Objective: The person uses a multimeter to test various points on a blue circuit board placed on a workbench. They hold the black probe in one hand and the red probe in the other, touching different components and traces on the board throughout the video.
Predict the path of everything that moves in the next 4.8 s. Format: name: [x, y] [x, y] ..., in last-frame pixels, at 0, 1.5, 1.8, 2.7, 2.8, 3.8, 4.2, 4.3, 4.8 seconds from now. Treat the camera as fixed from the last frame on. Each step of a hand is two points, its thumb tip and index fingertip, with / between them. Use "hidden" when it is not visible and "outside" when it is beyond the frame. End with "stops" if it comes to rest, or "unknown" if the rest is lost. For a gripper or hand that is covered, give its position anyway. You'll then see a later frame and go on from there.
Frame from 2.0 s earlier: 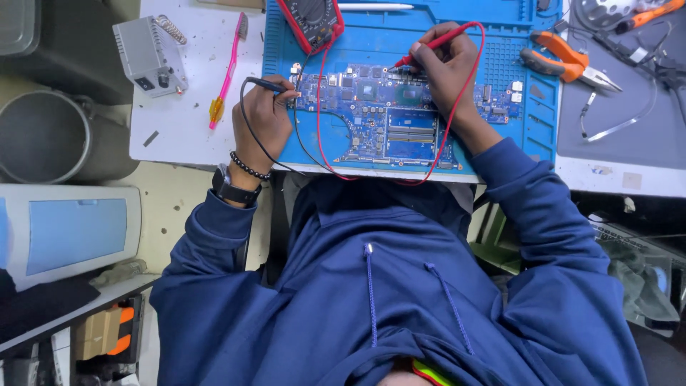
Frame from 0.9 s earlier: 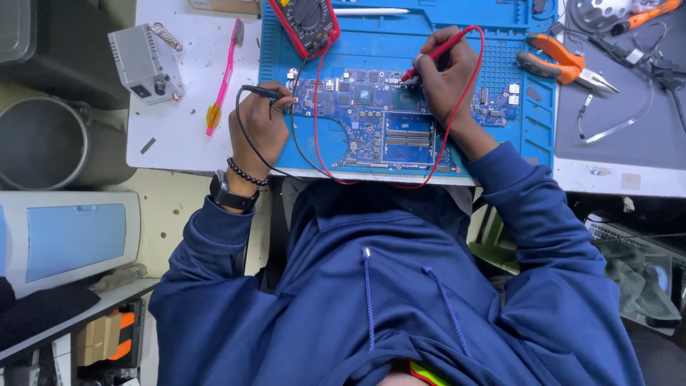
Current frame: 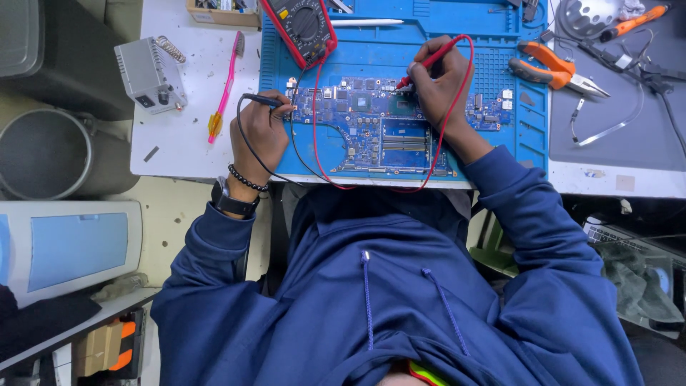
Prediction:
red multimeter probe: [427, 63] [425, 64] [428, 63] [423, 63] [425, 66] [419, 67] [428, 49] [435, 45] hidden
right hand: [413, 63]/[417, 60] [412, 64]/[417, 62] [413, 64]/[418, 62] [411, 64]/[415, 61] [412, 63]/[416, 61] [406, 64]/[411, 60] [415, 42]/[423, 43] [429, 34]/[437, 40] outside

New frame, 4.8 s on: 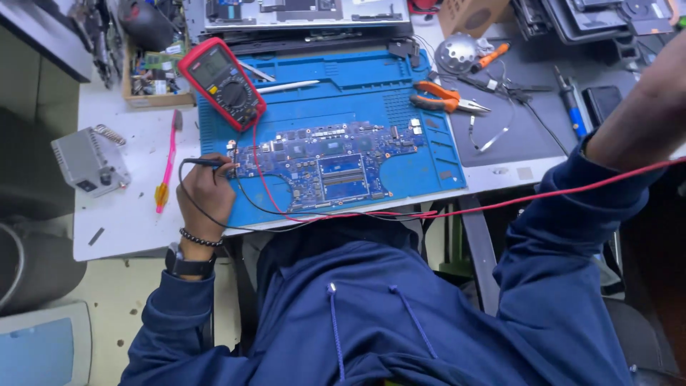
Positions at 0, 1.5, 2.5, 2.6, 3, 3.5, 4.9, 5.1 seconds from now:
red multimeter probe: hidden [323, 92] [336, 105] [336, 106] [336, 107] [334, 106] [386, 68] [386, 67]
right hand: [676, 29]/[637, 45] [332, 85]/[317, 102] [321, 112]/[324, 115] [321, 112]/[323, 116] [320, 113]/[323, 117] [319, 113]/[322, 116] [379, 74]/[369, 49] [386, 70]/[371, 48]

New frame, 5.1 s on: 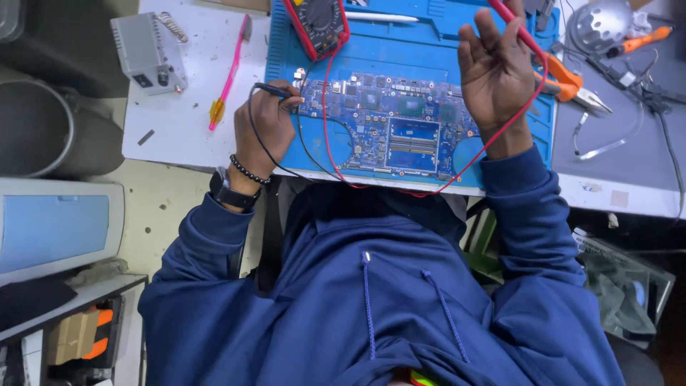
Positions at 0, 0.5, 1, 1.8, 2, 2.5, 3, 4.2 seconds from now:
red multimeter probe: [516, 26] [426, 57] [430, 61] [433, 67] [433, 67] [430, 67] [660, 54] [390, 69]
right hand: [516, 30]/outside [414, 60]/[402, 52] [413, 61]/[406, 55] [419, 68]/[409, 72] [418, 67]/[409, 72] [415, 65]/[407, 62] [670, 44]/[637, 37] [373, 70]/[371, 76]

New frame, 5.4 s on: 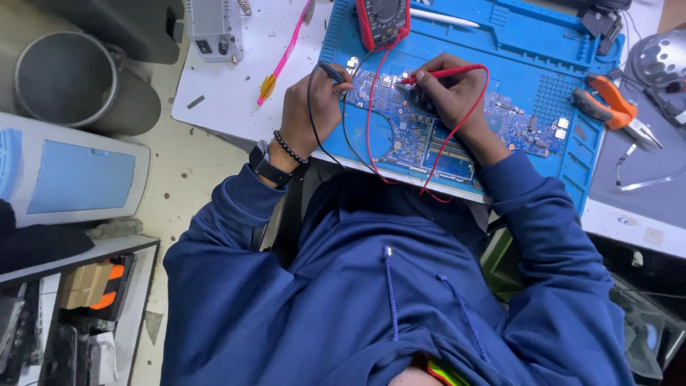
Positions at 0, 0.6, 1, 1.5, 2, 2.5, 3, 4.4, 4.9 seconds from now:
red multimeter probe: [436, 74] [427, 77] [429, 75] [427, 78] [435, 72] [434, 74] [448, 79] [549, 100] [542, 124]
right hand: [420, 73]/[417, 78] [404, 78]/[403, 67] [408, 73]/[405, 68] [409, 73]/[404, 75] [416, 69]/[411, 73] [415, 70]/[410, 75] [432, 80]/[428, 88] [536, 97]/[524, 88] [529, 121]/[516, 128]

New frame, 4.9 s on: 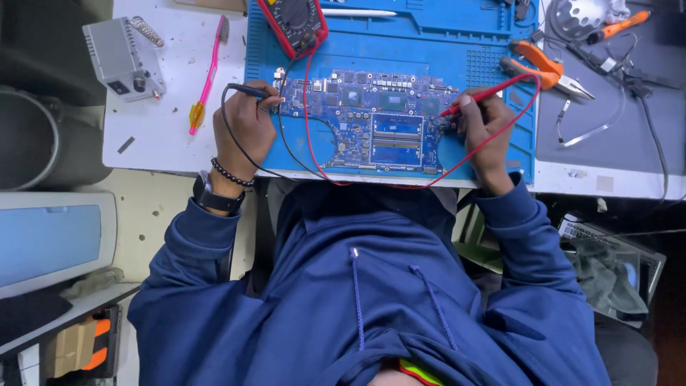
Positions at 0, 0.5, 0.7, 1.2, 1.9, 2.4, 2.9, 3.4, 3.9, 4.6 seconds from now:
red multimeter probe: [478, 96] [501, 119] [511, 125] [503, 128] [503, 126] [501, 136] [484, 156] [483, 156] [484, 158] [408, 138]
left hand: [279, 93]/[273, 96] [278, 96]/[272, 99] [277, 95]/[271, 99] [277, 96]/[271, 99] [277, 96]/[271, 100] [278, 88]/[270, 90] [265, 90]/[268, 96] stops
right hand: [465, 96]/[455, 105] [488, 112]/[480, 118] [501, 118]/[491, 124] [493, 121]/[484, 124] [492, 121]/[483, 125] [491, 130]/[482, 136] [470, 153]/[466, 161] [469, 153]/[465, 161] [468, 154]/[464, 161] [392, 140]/[386, 135]

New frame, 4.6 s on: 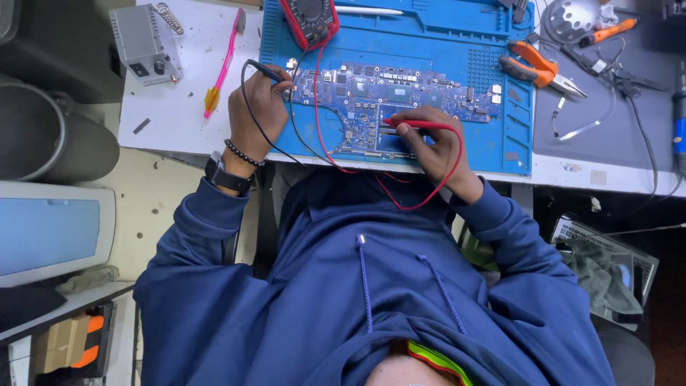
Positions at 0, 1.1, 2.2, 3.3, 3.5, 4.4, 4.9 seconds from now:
red multimeter probe: [415, 123] [401, 133] [519, 108] [510, 107] [515, 107] [508, 118] [498, 131]
right hand: [401, 125]/[394, 121] [394, 134]/[383, 125] [517, 98]/[520, 102] [504, 100]/[509, 101] [507, 102]/[512, 104] [504, 108]/[508, 114] [490, 121]/[495, 125]

